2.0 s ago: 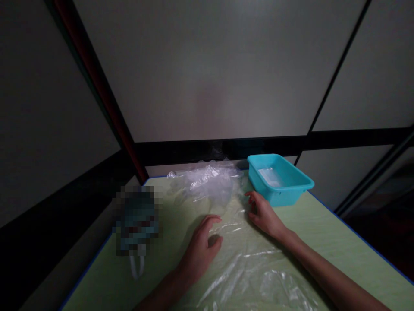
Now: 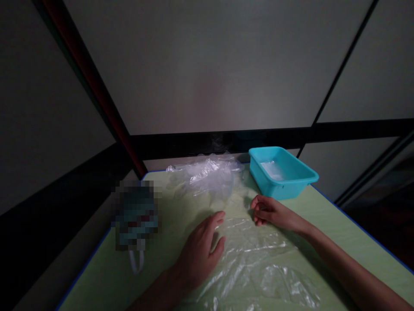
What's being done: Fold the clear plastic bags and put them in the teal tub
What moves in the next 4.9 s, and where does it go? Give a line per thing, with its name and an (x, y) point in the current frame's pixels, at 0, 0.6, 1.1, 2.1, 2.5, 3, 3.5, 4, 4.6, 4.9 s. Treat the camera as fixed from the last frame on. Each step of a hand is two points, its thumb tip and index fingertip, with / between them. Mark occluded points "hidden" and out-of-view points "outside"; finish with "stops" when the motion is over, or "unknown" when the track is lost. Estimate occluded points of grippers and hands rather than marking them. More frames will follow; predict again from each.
clear plastic glove: (249, 263) (246, 260) (236, 258) (236, 255) (232, 258) (235, 258) (235, 254) (236, 247) (237, 242) (231, 237)
left hand: (221, 239)/(226, 216) (219, 235)/(228, 227) (208, 289)/(219, 275) outside/(236, 270) (187, 297)/(193, 280) (197, 309)/(202, 277) (198, 296)/(202, 274) (200, 294)/(202, 275) (200, 289)/(213, 257) (201, 278)/(212, 248)
right hand: (253, 212)/(254, 210) (251, 234)/(253, 237) outside (256, 276)/(240, 287) (253, 276)/(243, 284) unknown

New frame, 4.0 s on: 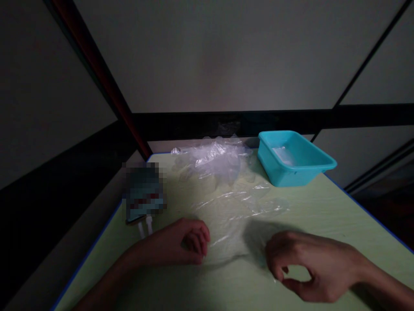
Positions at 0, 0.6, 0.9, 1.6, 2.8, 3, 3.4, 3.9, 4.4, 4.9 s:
clear plastic glove: (241, 228) (242, 223) (236, 218) (235, 222) (235, 220) (232, 225) (229, 228) (236, 238) stops
left hand: (205, 267)/(207, 251) (205, 262)/(218, 235) (206, 253)/(217, 228) (226, 257)/(233, 223) (215, 270)/(221, 239) (218, 275)/(227, 249) unknown
right hand: (292, 284)/(285, 294) (269, 213)/(268, 216) (258, 285)/(232, 239) (252, 279)/(240, 217) (245, 265)/(234, 216) (246, 265)/(232, 218) (256, 296)/(228, 250) (253, 245)/(238, 212) (252, 247)/(240, 206) (255, 220)/(244, 199)

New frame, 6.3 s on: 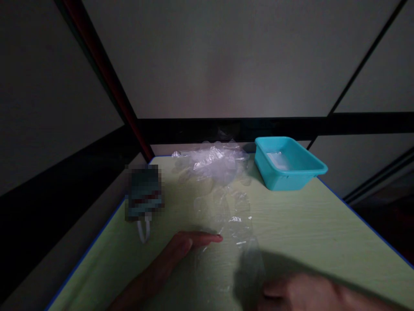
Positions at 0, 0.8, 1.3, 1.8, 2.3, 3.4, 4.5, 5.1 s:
clear plastic glove: (226, 244) (226, 242) (231, 235) (229, 222) (229, 220) (225, 222) (230, 224) (227, 223)
left hand: (194, 237)/(218, 241) (198, 239)/(217, 241) (202, 258)/(219, 246) (214, 235)/(222, 242) (215, 214)/(220, 222) (207, 209)/(204, 199) (225, 264)/(225, 214) (228, 237)/(228, 206)

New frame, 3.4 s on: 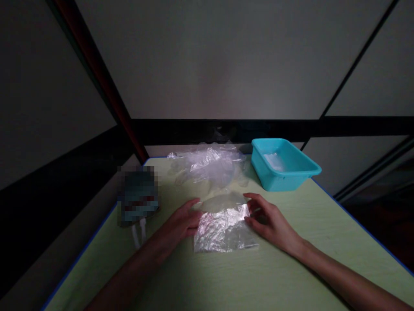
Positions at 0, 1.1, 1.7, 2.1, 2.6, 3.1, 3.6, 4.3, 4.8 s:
left hand: (206, 211)/(202, 202) (224, 266)/(224, 216) (227, 239)/(226, 208) (230, 244)/(225, 209) unknown
right hand: (249, 218)/(244, 198) (251, 260)/(242, 206) (233, 235)/(227, 204) (231, 243)/(224, 208) unknown

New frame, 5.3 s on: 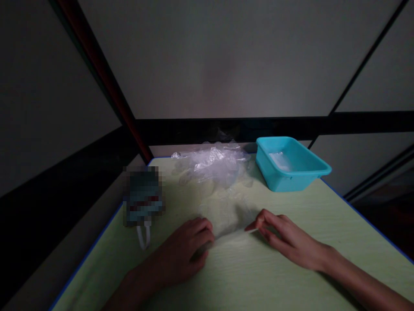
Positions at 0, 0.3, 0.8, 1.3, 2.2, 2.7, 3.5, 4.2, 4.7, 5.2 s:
clear plastic glove: (229, 222) (233, 229) (226, 242) (227, 244) (236, 248) (235, 248) (234, 251) (236, 248) stops
left hand: (202, 252)/(214, 250) (206, 247)/(211, 251) (208, 218)/(202, 221) (210, 213)/(205, 217) (212, 200)/(216, 197) (233, 240)/(234, 209) (209, 214)/(226, 212) (212, 211)/(233, 224) (215, 215)/(233, 226) (215, 213)/(232, 226)
right hand: (263, 231)/(259, 236) (262, 220)/(264, 227) (252, 222)/(255, 219) (253, 220)/(250, 216) (263, 246)/(257, 248) (240, 238)/(232, 207) (256, 242)/(246, 231) (271, 271)/(286, 278) (269, 269)/(284, 282) (272, 264)/(271, 270)

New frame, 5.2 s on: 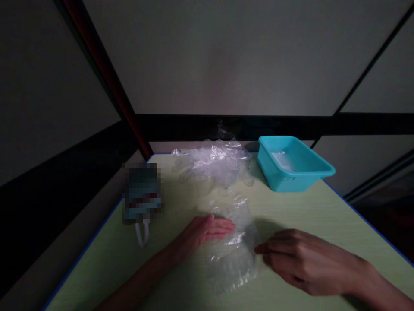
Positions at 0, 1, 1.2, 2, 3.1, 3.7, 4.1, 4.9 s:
clear plastic glove: (233, 247) (231, 233) (231, 220) (228, 218) (222, 224) (221, 221) (220, 220) (225, 225)
left hand: (216, 212)/(233, 225) (211, 210)/(213, 230) (207, 210)/(208, 226) (207, 215)/(204, 214) (239, 272)/(251, 231) (241, 281)/(255, 236) (242, 282)/(254, 239) (212, 235)/(218, 205)
right hand: (273, 265)/(271, 271) (261, 233)/(258, 236) (255, 222)/(261, 227) (257, 214)/(250, 205) (266, 229)/(251, 233) (265, 230)/(250, 235) (261, 229)/(243, 229) (261, 229)/(247, 233)

